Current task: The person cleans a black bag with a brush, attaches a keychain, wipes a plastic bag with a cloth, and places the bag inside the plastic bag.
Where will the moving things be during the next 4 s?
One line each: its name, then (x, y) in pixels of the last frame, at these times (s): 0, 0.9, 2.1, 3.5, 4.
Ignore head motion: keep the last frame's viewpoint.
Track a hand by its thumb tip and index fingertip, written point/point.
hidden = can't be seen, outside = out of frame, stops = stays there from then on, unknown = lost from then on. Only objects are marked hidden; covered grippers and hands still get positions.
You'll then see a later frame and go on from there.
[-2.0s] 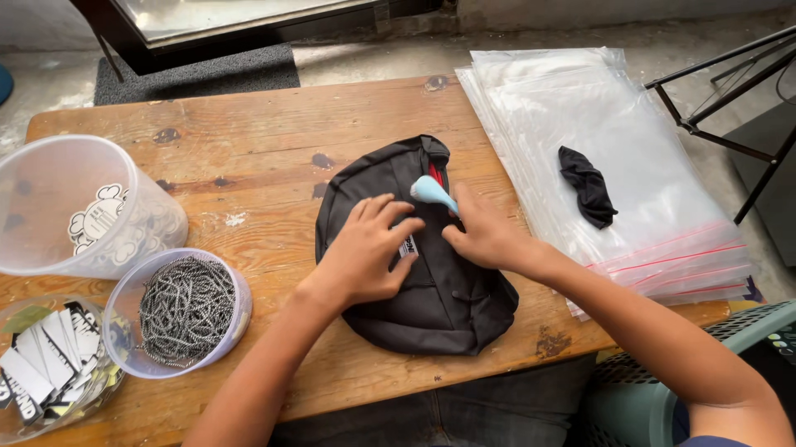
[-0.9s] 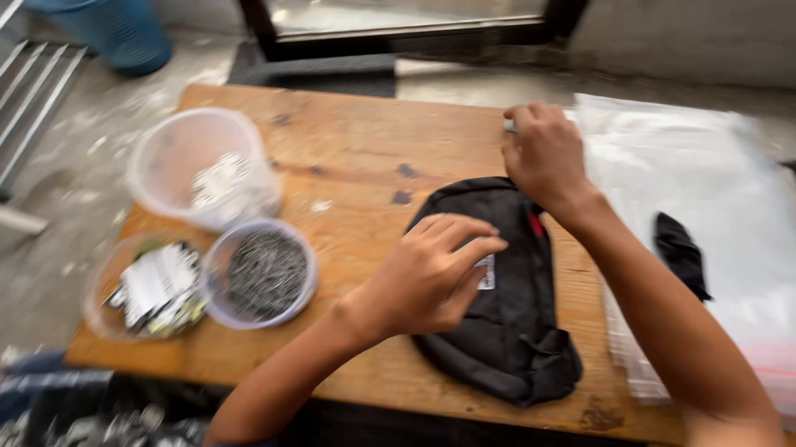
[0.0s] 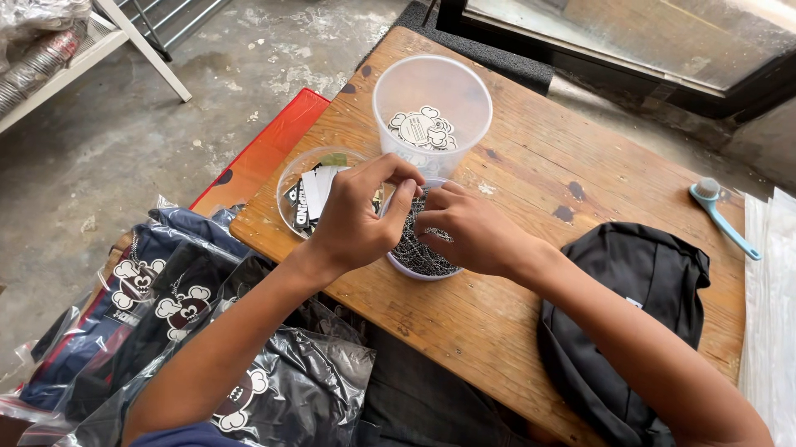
skull-and-bones keychain tag: hidden hidden (544, 194) (672, 357) (671, 353)
metal ball chain: (420, 199) hidden hidden (742, 381) (728, 374)
left hand: (409, 178)/(424, 188) (421, 163)/(434, 149) (571, 199)/(554, 158) (699, 356)/(694, 350) (692, 351)/(692, 344)
right hand: (423, 238)/(422, 232) (415, 134)/(436, 124) (583, 201)/(588, 210) (727, 373)/(727, 366) (731, 382)/(734, 362)

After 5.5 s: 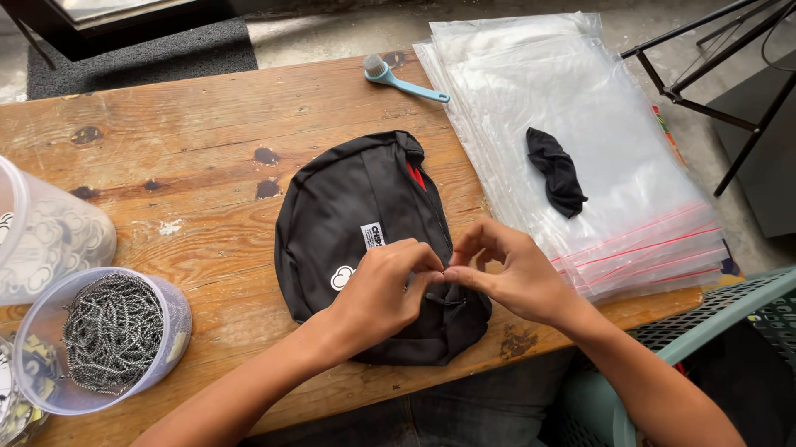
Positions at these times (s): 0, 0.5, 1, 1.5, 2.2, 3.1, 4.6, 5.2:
skull-and-bones keychain tag: (348, 279) (364, 288) (359, 281) (359, 281) (359, 281) (359, 281) (366, 280) (408, 295)
metal ball chain: (442, 272) (455, 275) (463, 272) (464, 275) (464, 273) (455, 278) (457, 279) (439, 282)
left hand: (437, 274)/(438, 273) (449, 272)/(449, 271) (453, 271)/(460, 271) (448, 274)/(456, 273) (451, 280)/(459, 279) (455, 271)/(458, 275) (453, 263)/(455, 261) (408, 278)/(416, 271)
right hand: (448, 275)/(452, 254) (452, 304)/(474, 300) (472, 265)/(477, 265) (479, 264)/(481, 268) (476, 268)/(482, 271) (459, 286)/(464, 276) (475, 275)/(477, 280) (460, 263)/(450, 257)

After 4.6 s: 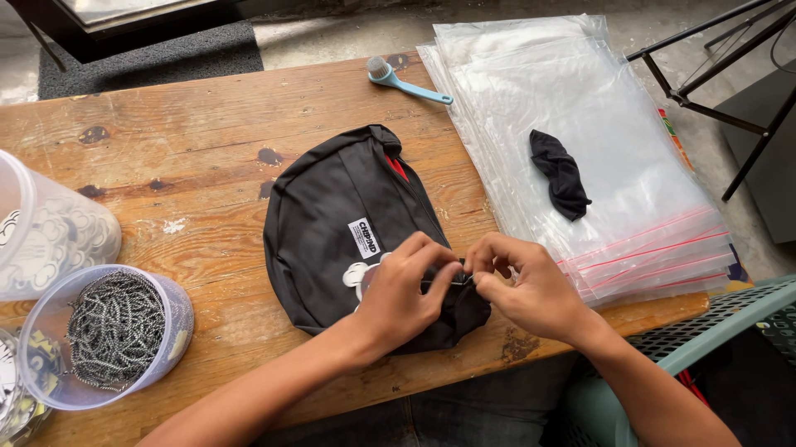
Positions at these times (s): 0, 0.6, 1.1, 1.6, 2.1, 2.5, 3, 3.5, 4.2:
skull-and-bones keychain tag: (367, 281) (407, 298) (406, 297) (406, 299) (399, 298) (417, 297) stops
metal ball chain: (458, 281) (441, 284) (439, 280) (435, 284) (420, 271) (439, 275) stops
left hand: (455, 265)/(457, 263) (409, 280)/(417, 273) (403, 269)/(409, 274) (415, 286)/(413, 265) (407, 249)/(412, 249) (425, 262)/(430, 261) (433, 268)/(434, 258) (432, 272)/(427, 249) (430, 275)/(426, 250)
right hand: (477, 277)/(479, 282) (461, 265)/(452, 259) (434, 285)/(433, 271) (419, 300)/(430, 279) (426, 294)/(429, 276) (447, 260)/(446, 238) (442, 266)/(446, 237) (441, 265)/(443, 243) (440, 275)/(434, 253)

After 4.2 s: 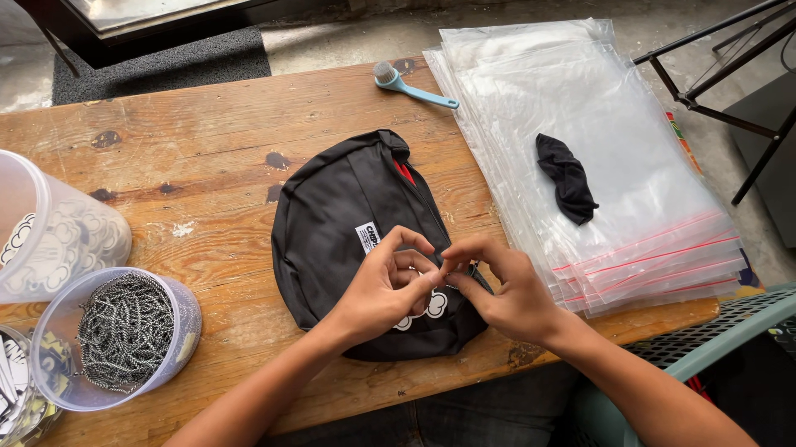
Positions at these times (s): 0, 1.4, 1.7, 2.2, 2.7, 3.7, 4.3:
left hand: (436, 278)/(433, 253) (436, 274)/(447, 277) (436, 272)/(437, 276) (436, 269)/(435, 278) (440, 276)/(448, 272) (439, 279)/(440, 287) (436, 281)/(439, 289)
right hand: (446, 277)/(440, 256) (448, 273)/(448, 275) (448, 272)/(453, 272) (451, 276)/(456, 276) (451, 275)/(446, 283) (446, 281)/(446, 286) (449, 280)/(447, 294)

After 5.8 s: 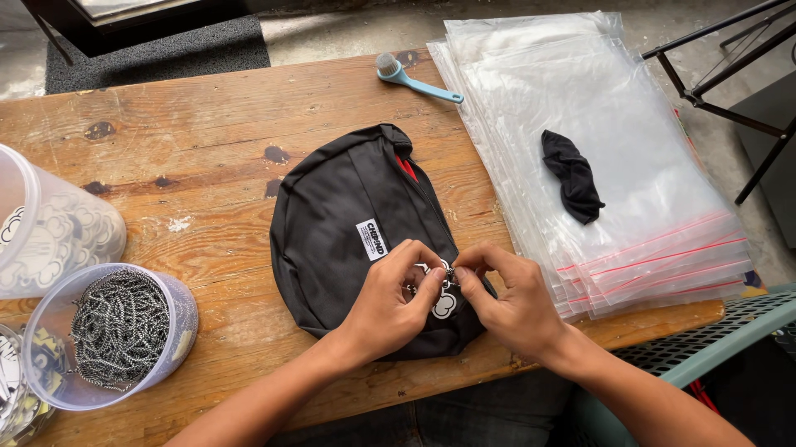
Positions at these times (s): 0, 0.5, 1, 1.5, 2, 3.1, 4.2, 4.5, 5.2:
black zippered pouch bag: (369, 240) (369, 240) (369, 240) (369, 240) (369, 240) (369, 240) (419, 232) (578, 298) outside
skull-and-bones keychain tag: (432, 292) (432, 292) (432, 292) (432, 292) (432, 292) (348, 257) (359, 232) (529, 276) outside
metal ball chain: (449, 277) (445, 275) (445, 274) (442, 273) (456, 283) (394, 248) (351, 273) (470, 312) outside
left hand: (436, 268)/(442, 273) (438, 266)/(437, 270) (436, 265)/(439, 271) (431, 267)/(434, 268) (429, 261)/(430, 259) (424, 359)/(415, 311) (290, 238)/(294, 226) (433, 257)/(454, 255) (671, 440)/(727, 426)
right hand: (458, 267)/(453, 272) (457, 265)/(448, 269) (449, 271)/(440, 265) (447, 270)/(443, 273) (445, 289)/(442, 252) (372, 262)/(376, 222) (520, 224)/(532, 233) (728, 353)/(729, 371) outside

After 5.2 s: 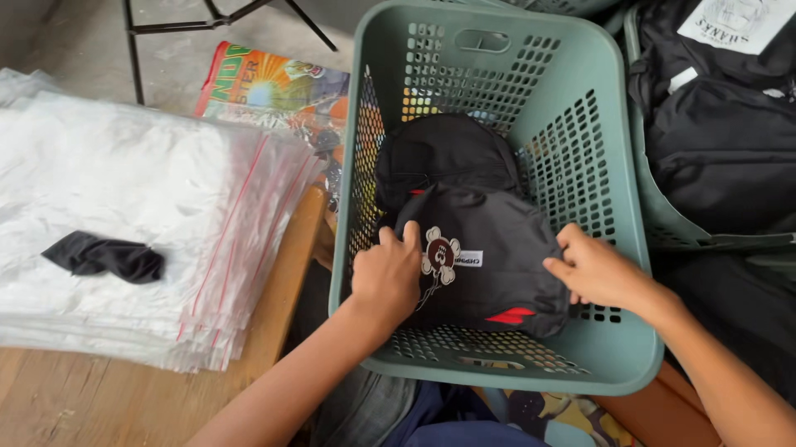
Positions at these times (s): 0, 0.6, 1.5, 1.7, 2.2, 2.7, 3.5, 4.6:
black zippered pouch bag: (479, 263) (422, 297) (422, 297) (422, 297) (422, 297) (422, 297) hidden hidden
skull-and-bones keychain tag: (439, 255) (426, 286) (426, 286) (426, 286) (426, 286) (426, 286) hidden hidden
metal ball chain: (427, 293) (416, 316) (416, 316) (416, 316) (416, 316) hidden hidden hidden
black wiping cloth: (106, 257) (106, 257) (112, 252) (107, 245) (103, 252) outside outside outside
clear zip plastic bag: (131, 217) (131, 217) (131, 217) (95, 229) (90, 232) outside outside outside
left hand: (404, 282)/(408, 236) (243, 333)/(250, 313) (193, 311)/(185, 306) (181, 301)/(181, 305) (150, 312)/(149, 314) outside outside outside
right hand: (547, 264)/(559, 261) (386, 233)/(398, 205) (117, 246)/(101, 242) (113, 240)/(93, 235) (104, 244)/(89, 237) outside outside outside

